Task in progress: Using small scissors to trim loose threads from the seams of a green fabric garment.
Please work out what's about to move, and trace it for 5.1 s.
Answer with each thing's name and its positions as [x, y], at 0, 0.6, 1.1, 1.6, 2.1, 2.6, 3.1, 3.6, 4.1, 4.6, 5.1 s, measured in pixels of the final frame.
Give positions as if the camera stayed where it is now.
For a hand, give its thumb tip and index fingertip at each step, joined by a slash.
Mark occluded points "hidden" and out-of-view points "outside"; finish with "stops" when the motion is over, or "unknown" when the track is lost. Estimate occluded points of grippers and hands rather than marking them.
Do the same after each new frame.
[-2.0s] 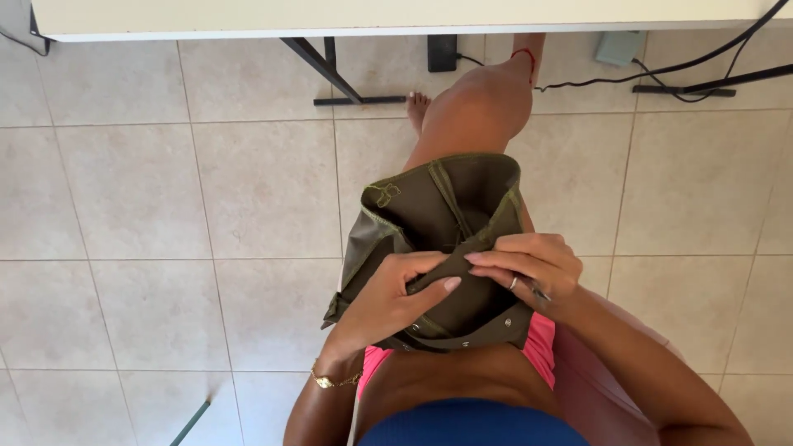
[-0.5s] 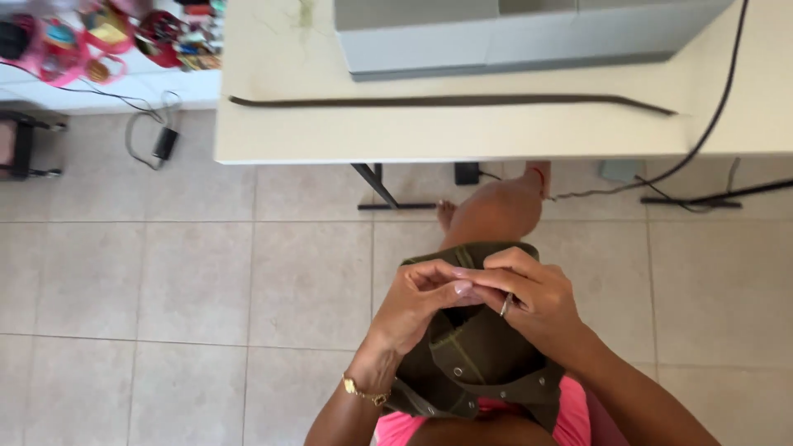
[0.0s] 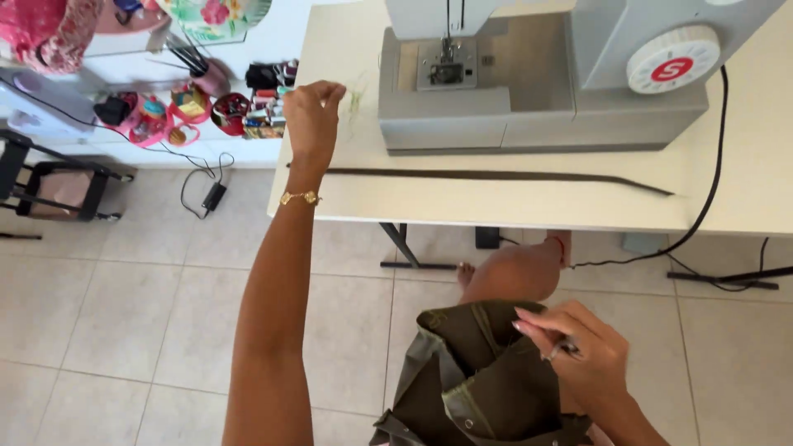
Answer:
olive green fabric garment: [483, 378] [483, 378] [487, 375] [488, 365] [477, 357] [469, 354] stops
small metal scissors: [561, 346] [605, 327] [565, 350] [576, 356] [527, 418] [509, 430] stops
left hand: [341, 89]/[342, 89] [413, 211]/[422, 212] [521, 372]/[495, 367] [500, 368]/[490, 351] [487, 401]/[469, 378] [475, 409]/[473, 401] [475, 409]/[478, 407] [480, 411]/[481, 410] [482, 410]/[483, 407] stops
right hand: [517, 323]/[522, 317] [566, 331]/[559, 298] [534, 364]/[544, 350] [546, 365]/[544, 348] outside/[482, 428] outside outside outside outside outside outside

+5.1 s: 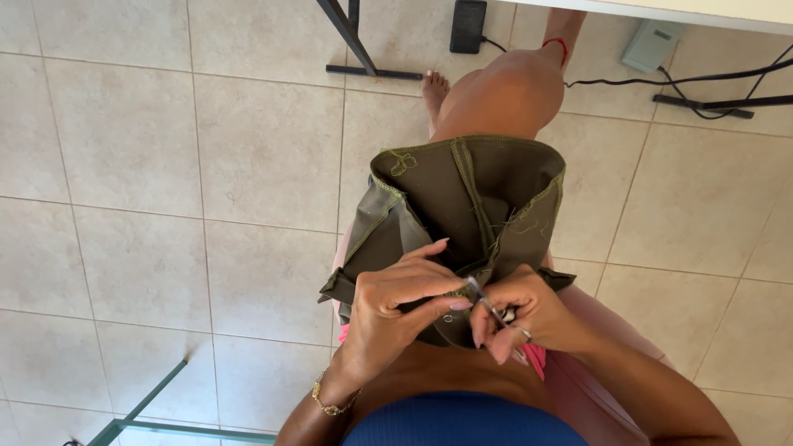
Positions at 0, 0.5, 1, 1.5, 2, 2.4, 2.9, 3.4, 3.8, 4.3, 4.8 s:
small metal scissors: [496, 313] [502, 318] [504, 319] [545, 271] [523, 262] [532, 262] [541, 264] [571, 270] [517, 338] [504, 333] [526, 325]
left hand: [467, 303]/[468, 292] [467, 299]/[471, 283] [464, 298]/[470, 276] [473, 297]/[469, 271] [450, 271]/[443, 272] [453, 284]/[446, 267] [409, 253]/[414, 253] [501, 292]/[493, 280] [468, 314]/[469, 274] [467, 293]/[473, 289] [491, 295]/[491, 292]
right hand: [501, 359]/[480, 342] [512, 362]/[481, 347] [513, 365]/[486, 348] [495, 287]/[484, 250] [482, 276]/[479, 253] [487, 278]/[487, 257] [493, 285]/[496, 264] [523, 280]/[529, 258] [489, 398]/[491, 359] [479, 387]/[483, 361] [520, 376]/[498, 354]

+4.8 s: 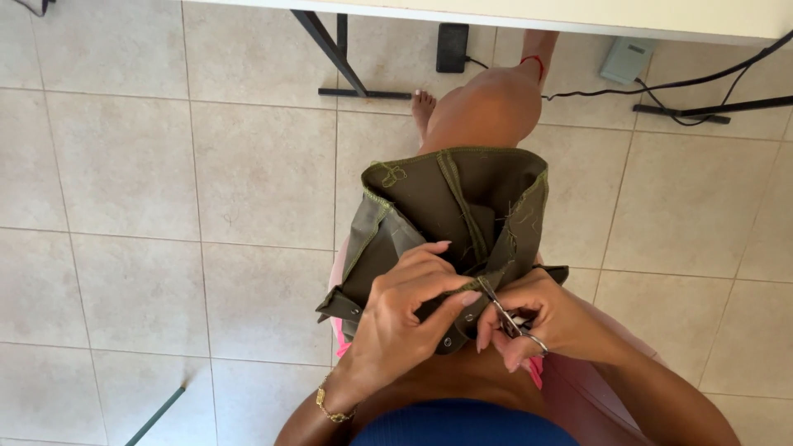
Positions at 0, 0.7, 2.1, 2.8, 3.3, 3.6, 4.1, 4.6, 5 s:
small metal scissors: [509, 320] [515, 327] [512, 319] [516, 324] [517, 319] [530, 305] [519, 323] [518, 316] [539, 287]
left hand: [474, 292]/[475, 289] [476, 291]/[474, 282] [481, 295]/[481, 282] [480, 289]/[484, 277] [481, 291]/[486, 280] [484, 291]/[490, 280] [483, 287]/[490, 275] [489, 293]/[492, 273] [466, 311]/[448, 283]
right hand: [504, 367]/[486, 350] [506, 377]/[496, 360] [500, 366]/[492, 349] [500, 371]/[494, 354] [508, 362]/[493, 346] [502, 355]/[501, 341] [501, 366]/[497, 352] [499, 354]/[498, 338] [490, 307]/[488, 261]

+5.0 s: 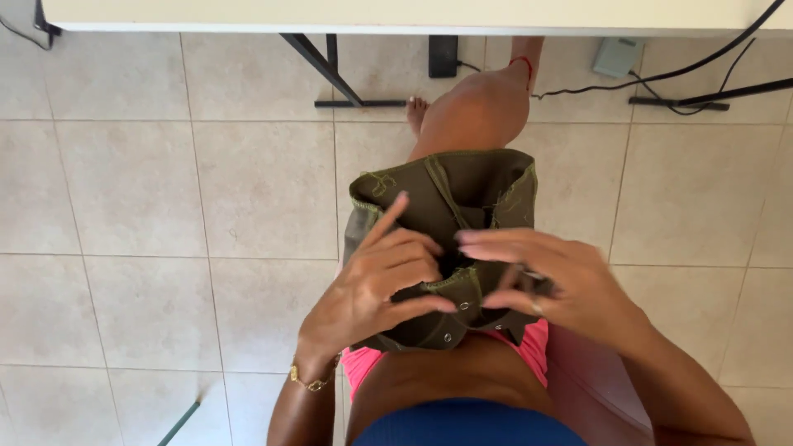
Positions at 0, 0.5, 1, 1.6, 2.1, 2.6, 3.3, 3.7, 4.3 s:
olive green fabric garment: [442, 245] [444, 244] [461, 236] [463, 229] [466, 231] stops
small metal scissors: [530, 282] [552, 244] [527, 316] [521, 311] [525, 307] [525, 307] [529, 307] stops
left hand: [459, 310]/[440, 283] [470, 289]/[460, 258] [489, 271]/[491, 264] [488, 264]/[494, 268] [488, 268]/[493, 268] [485, 265]/[492, 263] [482, 268]/[489, 259] [486, 269]/[495, 264] [481, 269]/[489, 261]
right hand: [484, 305]/[478, 260] [506, 255]/[515, 251] [503, 384]/[500, 345] [491, 347]/[493, 334] [490, 339]/[503, 333] [502, 349]/[501, 338] [503, 352]/[508, 343] [507, 342]/[505, 333] [506, 346]/[516, 341]

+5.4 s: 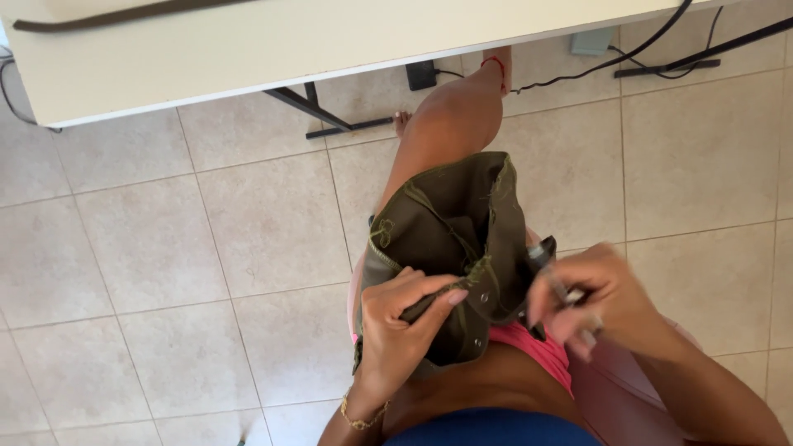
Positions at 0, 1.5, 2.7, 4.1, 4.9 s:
small metal scissors: [560, 291] [519, 311] [522, 315] [521, 317] [520, 274]
right hand: [531, 333]/[536, 323] [496, 346]/[505, 340] [499, 356]/[511, 351] [502, 358]/[510, 348] [484, 300]/[467, 259]

